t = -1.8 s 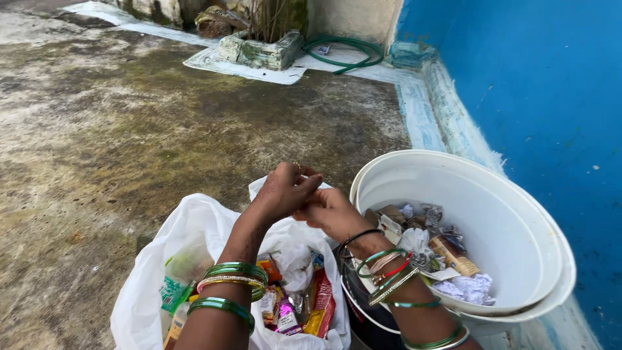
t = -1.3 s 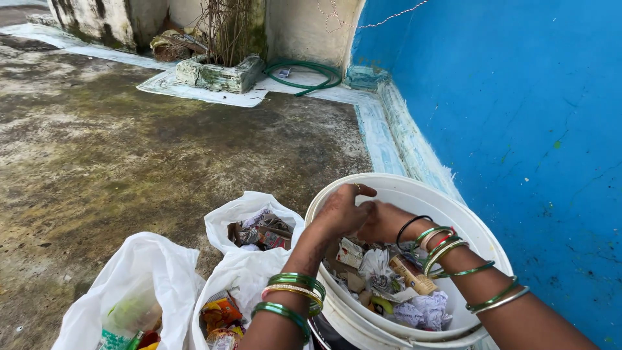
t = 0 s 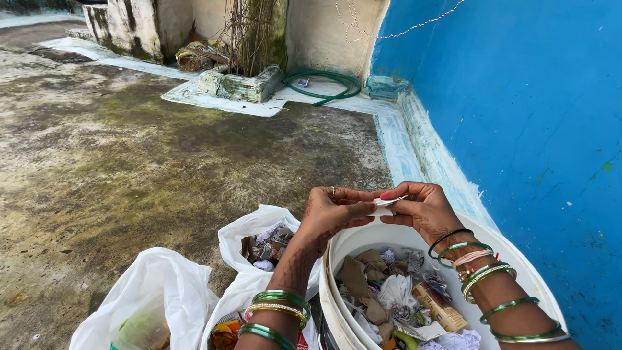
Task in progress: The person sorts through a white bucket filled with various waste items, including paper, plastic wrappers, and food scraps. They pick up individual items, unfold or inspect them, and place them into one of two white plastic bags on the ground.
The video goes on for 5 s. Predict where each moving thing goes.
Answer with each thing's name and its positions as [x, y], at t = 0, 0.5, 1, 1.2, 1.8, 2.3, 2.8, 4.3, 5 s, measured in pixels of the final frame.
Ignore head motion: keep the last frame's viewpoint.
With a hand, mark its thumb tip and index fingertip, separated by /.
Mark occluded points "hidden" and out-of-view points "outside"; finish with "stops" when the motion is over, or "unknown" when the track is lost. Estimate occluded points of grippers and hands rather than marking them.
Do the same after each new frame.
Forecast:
small white paper scrap: [385, 205] [292, 189] hidden hidden hidden hidden hidden hidden hidden
grey crumpled newspaper scrap: [414, 260] [414, 260] [414, 260] [411, 258] [403, 254] [388, 219] [390, 215] [390, 210] [390, 215]
left hand: [373, 204]/[372, 198] [284, 199]/[274, 182] [348, 191]/[339, 180] [384, 207]/[371, 188] [391, 236]/[377, 221] [382, 222]/[378, 212] [379, 213]/[380, 209] [374, 207]/[374, 194] [380, 212]/[373, 193]
right hand: [390, 200]/[384, 198] [282, 193]/[286, 180] [353, 202]/[347, 194] [377, 242]/[370, 235] [423, 267]/[408, 254] [393, 219]/[387, 214] [396, 218]/[391, 202] [406, 211]/[392, 192] [398, 219]/[391, 198]

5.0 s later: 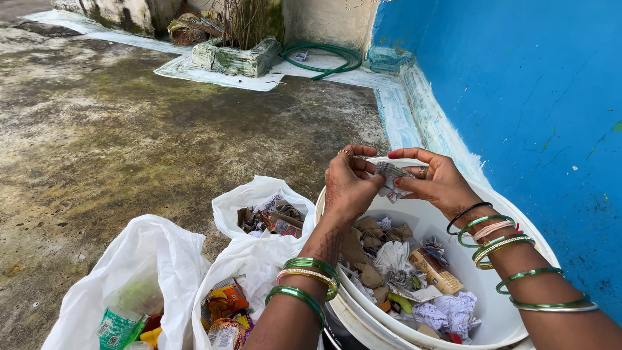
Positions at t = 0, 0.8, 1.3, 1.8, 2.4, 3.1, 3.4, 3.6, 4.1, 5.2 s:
grey crumpled newspaper scrap: [391, 180] [397, 179] [382, 172] [278, 174] hidden hidden hidden hidden hidden hidden
crumpled brown paper: [369, 230] [369, 230] [369, 230] [369, 230] [369, 230] [396, 220] [395, 199] [385, 194] [392, 186] [401, 177]
left hand: [380, 177]/[373, 157] [388, 175]/[389, 171] [374, 172]/[368, 165] [277, 149]/[271, 142] [413, 202]/[400, 189] [400, 202]/[391, 189] [390, 191]/[388, 176] [376, 178]/[384, 169] [381, 192]/[372, 182] [381, 206]/[375, 155]
right hand: [399, 183]/[392, 162] [403, 176]/[396, 169] [379, 182]/[373, 164] [280, 158]/[270, 142] [403, 217]/[394, 203] [417, 215]/[410, 210] [408, 176]/[404, 171] [398, 190]/[392, 172] [412, 193]/[410, 166] [441, 173]/[437, 173]

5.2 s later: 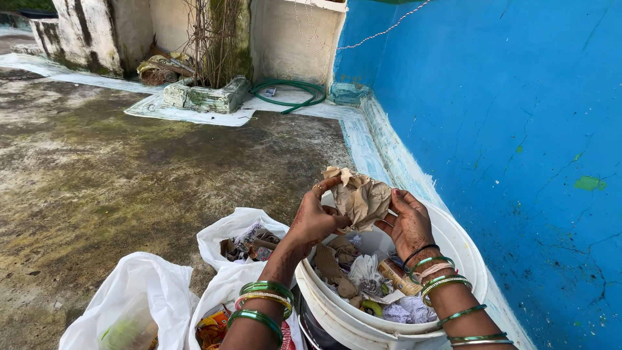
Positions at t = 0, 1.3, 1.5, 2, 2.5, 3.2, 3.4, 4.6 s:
crumpled brown paper: [361, 198] [362, 208] [357, 219] [365, 220] [367, 214] [368, 205] [380, 207] [336, 194]
left hand: [347, 222]/[339, 181] [358, 205]/[356, 193] [337, 197]/[342, 182] [350, 205]/[354, 192] [359, 209]/[357, 196] [360, 201]/[355, 191] [372, 212]/[370, 192] [321, 191]/[318, 190]
right hand: [391, 193]/[388, 193] [379, 200]/[377, 194] [385, 207]/[383, 196] [376, 216]/[369, 198] [378, 209]/[362, 186] [384, 207]/[378, 192] [389, 204]/[389, 197] [327, 205]/[321, 183]

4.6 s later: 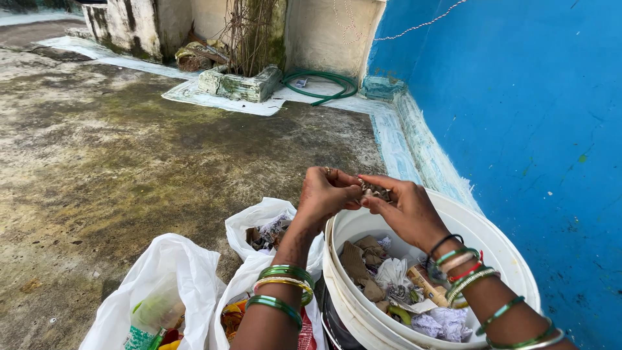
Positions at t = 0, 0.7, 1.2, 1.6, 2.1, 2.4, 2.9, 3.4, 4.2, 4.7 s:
crumpled brown paper: [374, 192] [319, 224] [286, 244] stops
newspaper scrap with dark colored print: [433, 267] [433, 267] [431, 262] [405, 223] [395, 205] [395, 209] [410, 211] [406, 211] [365, 208] hidden
left hand: [360, 188]/[356, 185] [336, 176]/[332, 168] [422, 232]/[409, 217] [417, 236]/[404, 212] [387, 195]/[392, 190] [388, 198]/[386, 195] [408, 212]/[395, 192] [404, 214]/[400, 206] [360, 200]/[358, 184] [321, 176]/[315, 170]
right hand: [366, 203]/[361, 179] [338, 181]/[334, 173] [435, 270]/[427, 260] [427, 233]/[411, 227] [404, 221]/[401, 206] [410, 229]/[404, 207] [419, 220]/[419, 206] [413, 219]/[407, 205] [376, 210]/[369, 200] [325, 172]/[321, 161]

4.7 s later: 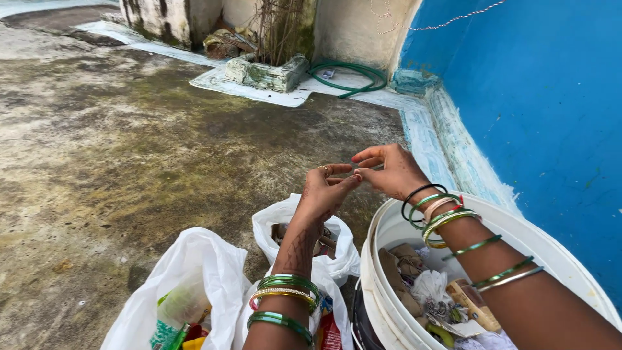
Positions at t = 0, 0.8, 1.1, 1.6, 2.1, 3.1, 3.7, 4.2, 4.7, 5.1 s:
white paper with blue handwriting: [423, 252] [442, 233] [450, 225] [447, 225] [444, 227] [465, 228] [460, 234] [474, 236] [488, 237] [452, 234]
left hand: [358, 178]/[349, 170] [443, 229]/[426, 212] [454, 240]/[443, 212] [433, 217]/[432, 208] [453, 240]/[450, 229] [445, 245]/[464, 192] [458, 228]/[455, 221] [479, 239]/[468, 222] [487, 248]/[480, 231] [445, 227]/[450, 223]
right hand: [361, 173]/[357, 161] [456, 266]/[431, 255] [473, 235]/[454, 216] [465, 239]/[458, 220] [460, 237]/[457, 225] [492, 231]/[491, 216] [497, 235]/[489, 219] [480, 229]/[478, 219] [489, 233]/[482, 220] [457, 233]/[452, 219]

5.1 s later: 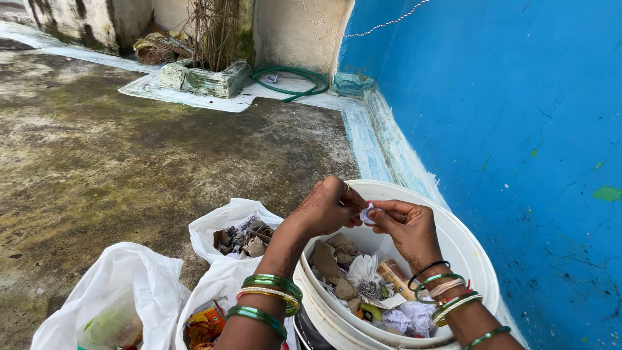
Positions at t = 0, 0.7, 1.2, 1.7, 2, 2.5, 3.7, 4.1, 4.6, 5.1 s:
white paper with blue handwriting: [368, 215] [298, 172] [247, 221] stops
crumpled black-and-white printed paper: [370, 290] [370, 290] [370, 290] [381, 278] [368, 250] [357, 186] [311, 183] [275, 203] [235, 225] [235, 225]
left hand: [360, 209]/[365, 205] [296, 173]/[294, 163] [363, 215]/[358, 210] [365, 230]/[359, 221] [368, 229]/[356, 217] [351, 187]/[352, 175] [302, 181]/[303, 172] [271, 170]/[257, 158] [358, 195]/[349, 183] [371, 208]/[356, 192]
right hand: [372, 213]/[369, 203] [299, 167]/[295, 162] [382, 301]/[370, 281] [387, 289]/[381, 269] [372, 257]/[371, 249] [376, 191]/[367, 181] [316, 180]/[312, 172] [272, 164]/[277, 151] [349, 203]/[343, 199] [367, 244]/[353, 236]

